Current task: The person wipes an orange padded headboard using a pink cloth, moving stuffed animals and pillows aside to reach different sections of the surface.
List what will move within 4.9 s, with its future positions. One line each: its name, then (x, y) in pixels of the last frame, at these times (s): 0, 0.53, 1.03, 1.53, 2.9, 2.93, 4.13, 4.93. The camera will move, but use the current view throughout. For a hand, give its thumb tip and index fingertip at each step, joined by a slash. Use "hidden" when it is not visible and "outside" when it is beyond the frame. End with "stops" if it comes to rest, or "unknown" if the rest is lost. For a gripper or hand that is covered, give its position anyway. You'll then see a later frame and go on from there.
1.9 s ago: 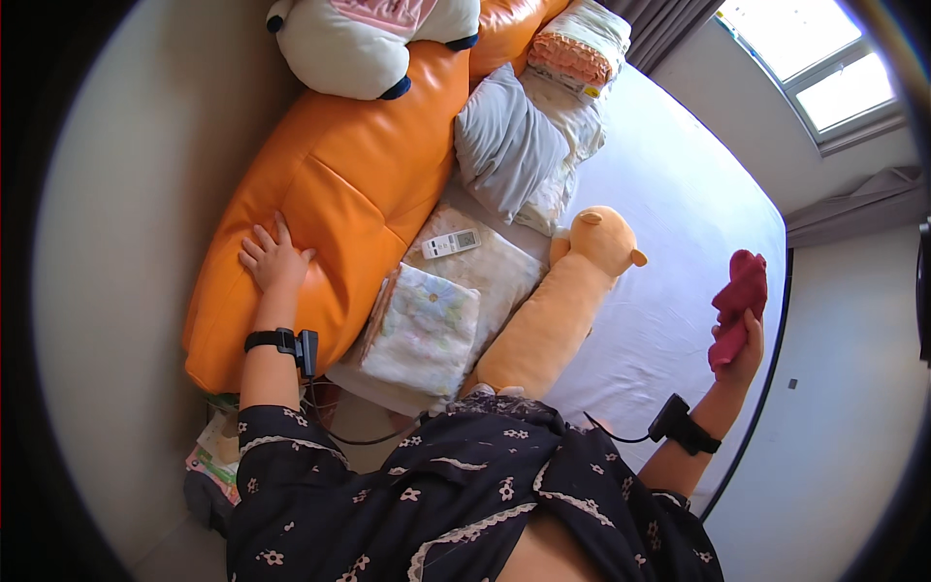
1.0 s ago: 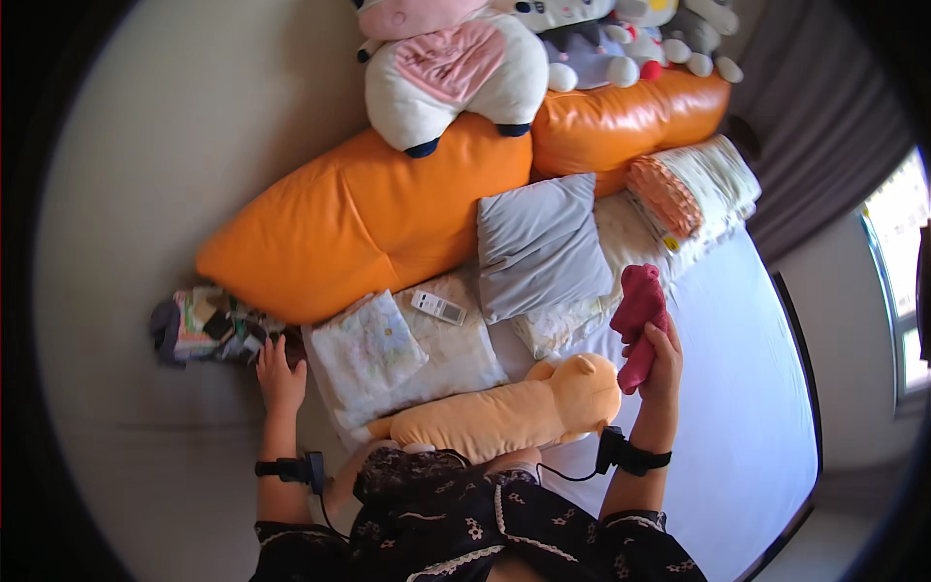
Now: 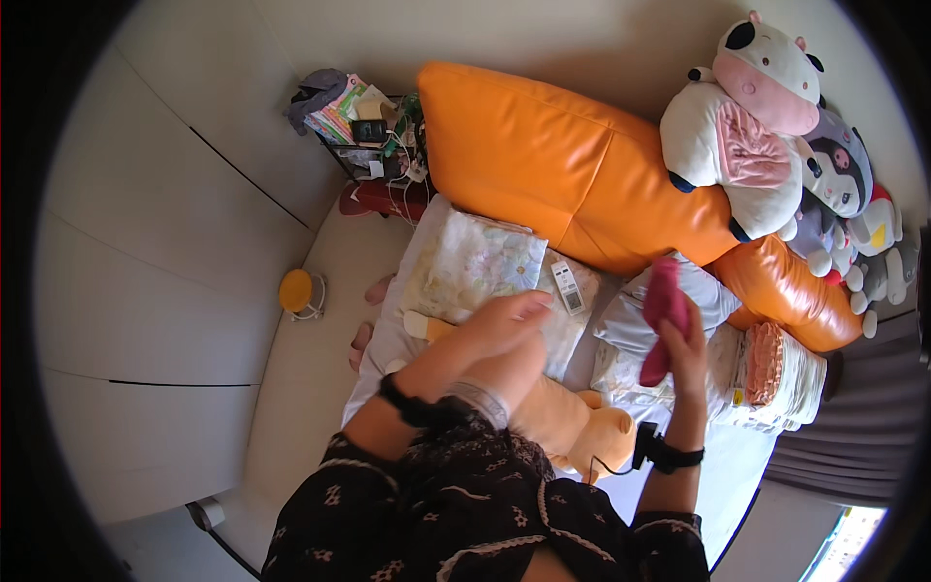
pink cloth: (665, 313) (646, 267) (543, 152) (585, 143) (621, 182) (618, 180) (613, 192) (602, 189)
white and pink cow plush: (748, 134) (748, 134) (748, 134) (748, 134) (714, 513) (704, 503) (721, 456) (721, 456)
purple Kuromi plush: (826, 189) (826, 189) (826, 189) (826, 189) (826, 189) (826, 189) (804, 198) (788, 419)
left hand: (544, 312)/(546, 297) (667, 246)/(669, 251) (560, 140)/(561, 143) (600, 126)/(594, 129) (643, 161)/(631, 155) (641, 164)/(629, 157) (629, 175)/(621, 165) (624, 174)/(626, 174)
right hand: (667, 328)/(677, 300) (725, 341)/(748, 312) (880, 347)/(894, 322) unknown

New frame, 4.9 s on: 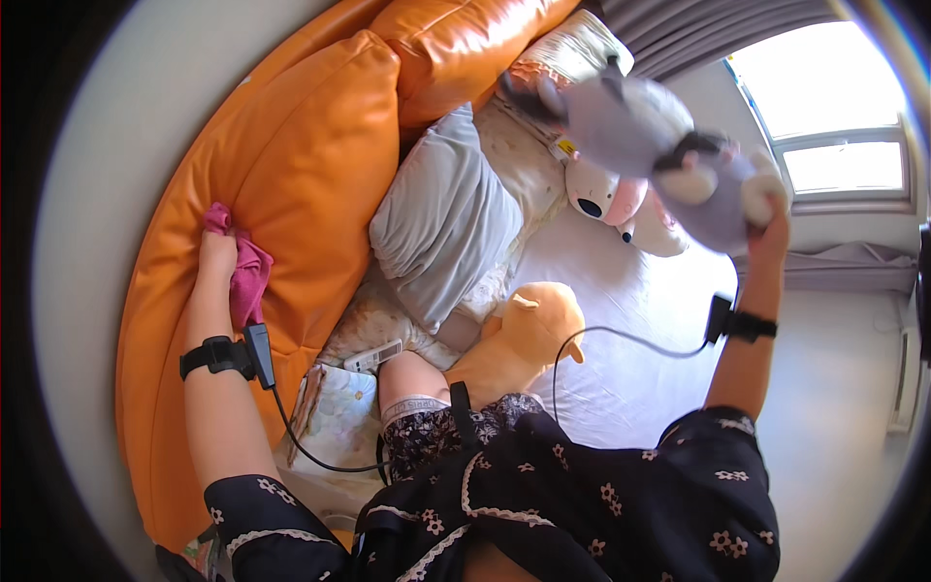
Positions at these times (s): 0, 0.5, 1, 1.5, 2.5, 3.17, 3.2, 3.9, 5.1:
pink cloth: (244, 269) (228, 276) (244, 283) (244, 283) (429, 78) (394, 94) (397, 94) (385, 97) (523, 231)
purple Kuromi plush: (669, 153) (622, 278) stops
red and white plush: hidden hidden hidden hidden (684, 70) (635, 222) stops
grey and white dog plush: outside outside outside outside outside outside outside outside (694, 186)
left hand: (227, 229)/(227, 219) (221, 226)/(211, 215) (243, 238)/(241, 245) (238, 246)/(233, 244) (407, 57)/(392, 60) (374, 70)/(362, 71) (377, 70)/(367, 71) (380, 77)/(369, 78) (513, 214)/(503, 206)
right hand: (773, 190)/(767, 180) (651, 336)/(653, 337) (673, 233)/(683, 217) (665, 59)/(672, 46) (797, 64)/(795, 61) (631, 18)/(629, 13) outside outside (681, 182)/(691, 161)

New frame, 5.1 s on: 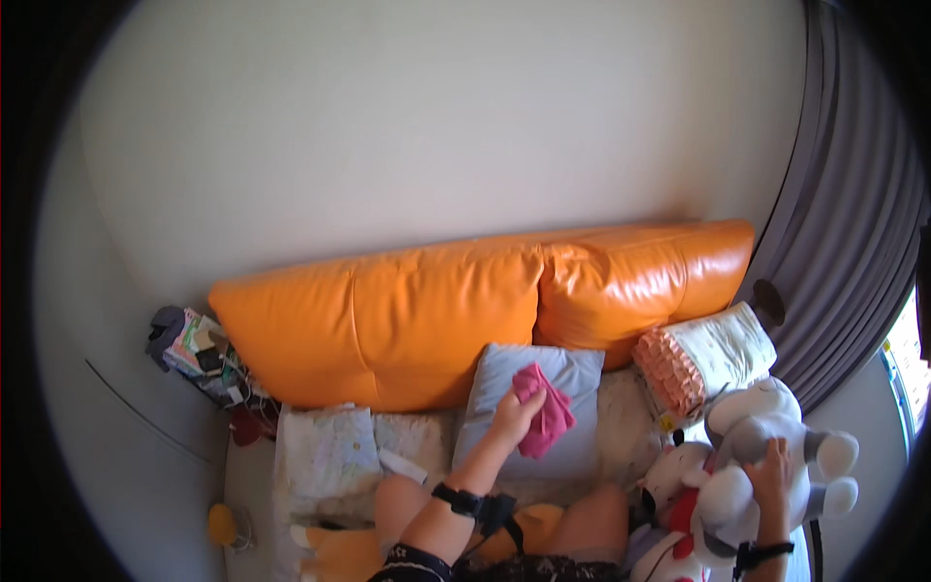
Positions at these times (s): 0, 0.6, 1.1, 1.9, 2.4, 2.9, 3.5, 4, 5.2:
pink cloth: (543, 412) (401, 396) (373, 504) (349, 466) (315, 495) (318, 479) (319, 470) (384, 412) (429, 371)
grey and white dog plush: (759, 466) (746, 427) stops
left hand: (540, 389)/(540, 385) (396, 386)/(399, 373) (373, 491)/(378, 476) (338, 458)/(340, 442) (309, 486)/(309, 476) (312, 470)/(314, 461) (310, 460)/(310, 446) (382, 400)/(386, 393) (375, 322)/(359, 298)
right hand: (751, 464)/(770, 440) (718, 401)/(707, 383) (811, 459)/(811, 450) (683, 497)/(686, 491) (670, 457)/(670, 452) (664, 478)/(664, 472) (662, 468)/(664, 461) (784, 384)/(790, 356) (428, 384)/(415, 372)

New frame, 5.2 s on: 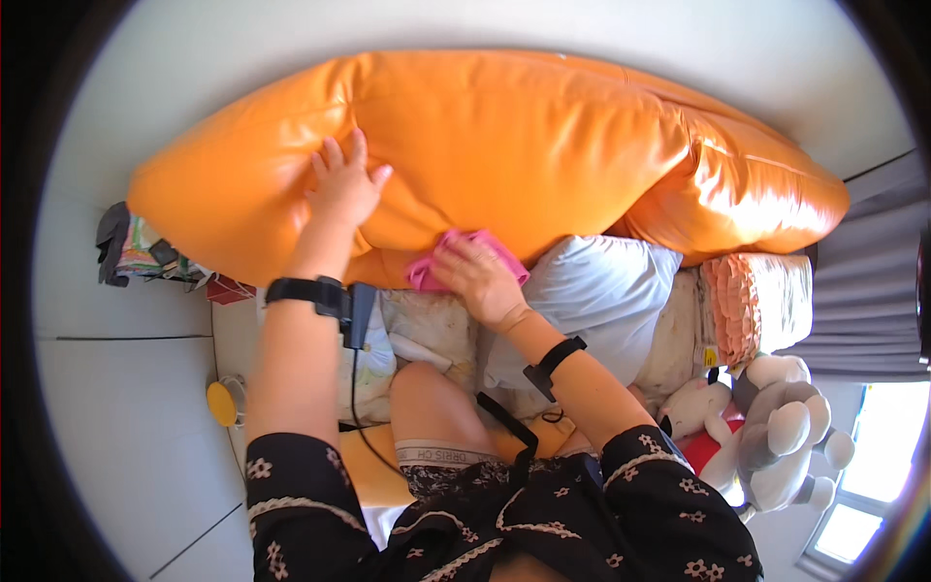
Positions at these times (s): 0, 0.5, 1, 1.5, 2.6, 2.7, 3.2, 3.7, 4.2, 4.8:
pink cloth: (468, 259) (553, 198) (633, 139) (489, 330) (718, 458) (710, 480) (699, 486) (690, 490) (702, 408) (701, 401)
grey square pillow: (589, 313) (589, 313) (589, 313) (589, 313) (638, 411) (642, 428) (637, 449) (633, 436) (600, 387) (604, 381)
right hand: (466, 278)/(447, 259) (558, 224)/(550, 201) (616, 190)/(620, 162) (515, 321)/(500, 300) (739, 421)/(746, 397) (735, 438)/(744, 416) (711, 480)/(718, 454) (713, 466)/(723, 430) (696, 390)/(703, 355) (705, 374)/(708, 340)

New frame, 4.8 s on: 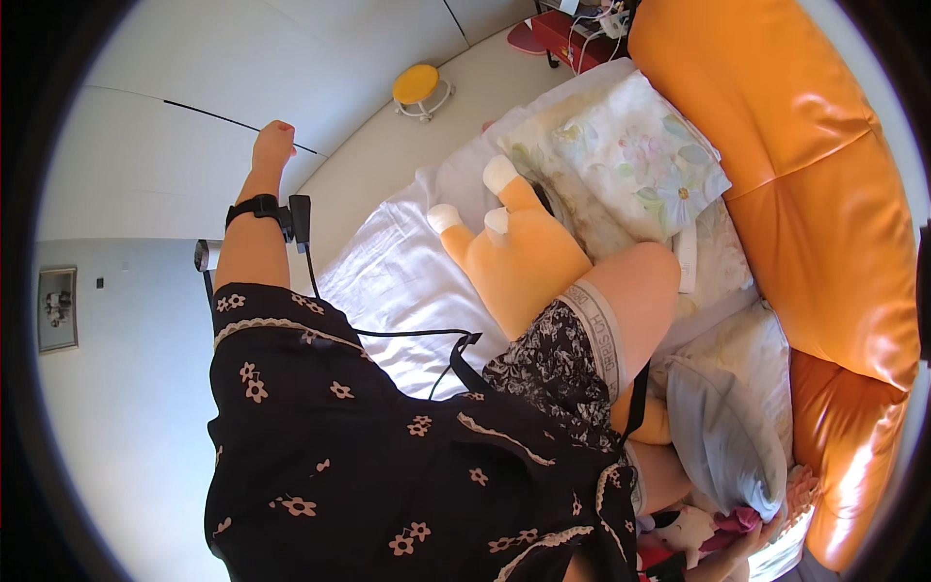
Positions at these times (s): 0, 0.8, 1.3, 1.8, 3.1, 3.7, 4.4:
pink cloth: (732, 527) (787, 468) (732, 431) (579, 238) (596, 219) (736, 240) (791, 170)
grey square pillow: (724, 436) (758, 417) (776, 434) (747, 380) (724, 529) (635, 570) (691, 499)
left hand: (293, 132)/(286, 125) (713, 274)/(729, 249) (709, 401)/(709, 394) (586, 207)/(601, 193) (600, 192)/(617, 187) (749, 227)/(742, 236) (802, 160)/(784, 170)
right hand: (761, 513)/(781, 497) (808, 465)/(816, 453) (720, 448)/(746, 430) (735, 454)/(732, 458) (702, 581)/outside outside (741, 512)/(726, 523)

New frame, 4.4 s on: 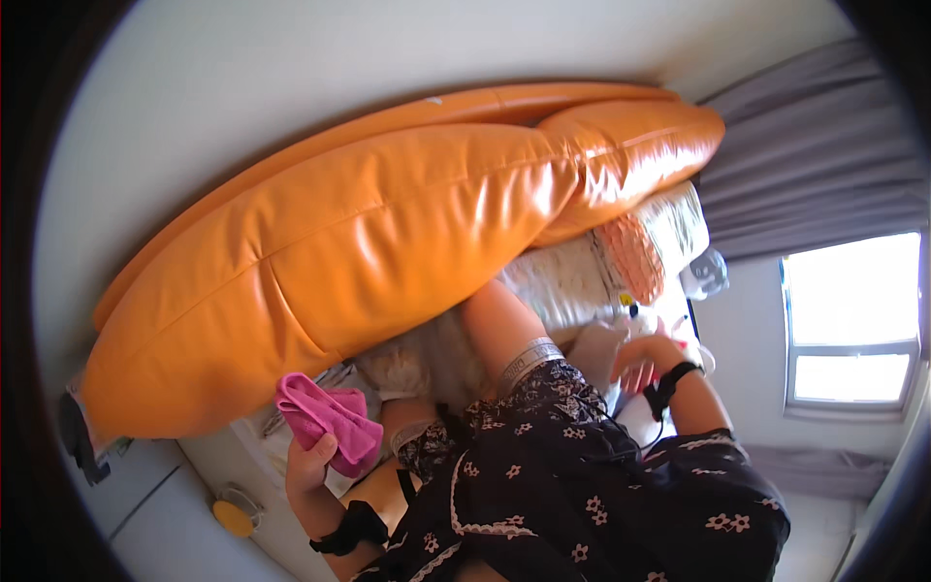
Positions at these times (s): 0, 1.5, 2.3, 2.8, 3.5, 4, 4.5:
pink cloth: (330, 422) (463, 333) (490, 199) (425, 267) (527, 254) (412, 294) (427, 330)
left hand: (328, 440)/(323, 394) (470, 426)/(446, 407) (321, 329)/(270, 309) (310, 262)/(280, 233) (346, 302)/(286, 291) (347, 366)/(304, 370) (337, 380)/(305, 379)
right hand: (611, 373)/(616, 381) (473, 315)/(450, 318) (508, 203)/(494, 178) (426, 293)/(402, 280) (547, 249)/(533, 240) (418, 309)/(396, 307) (432, 327)/(405, 317)

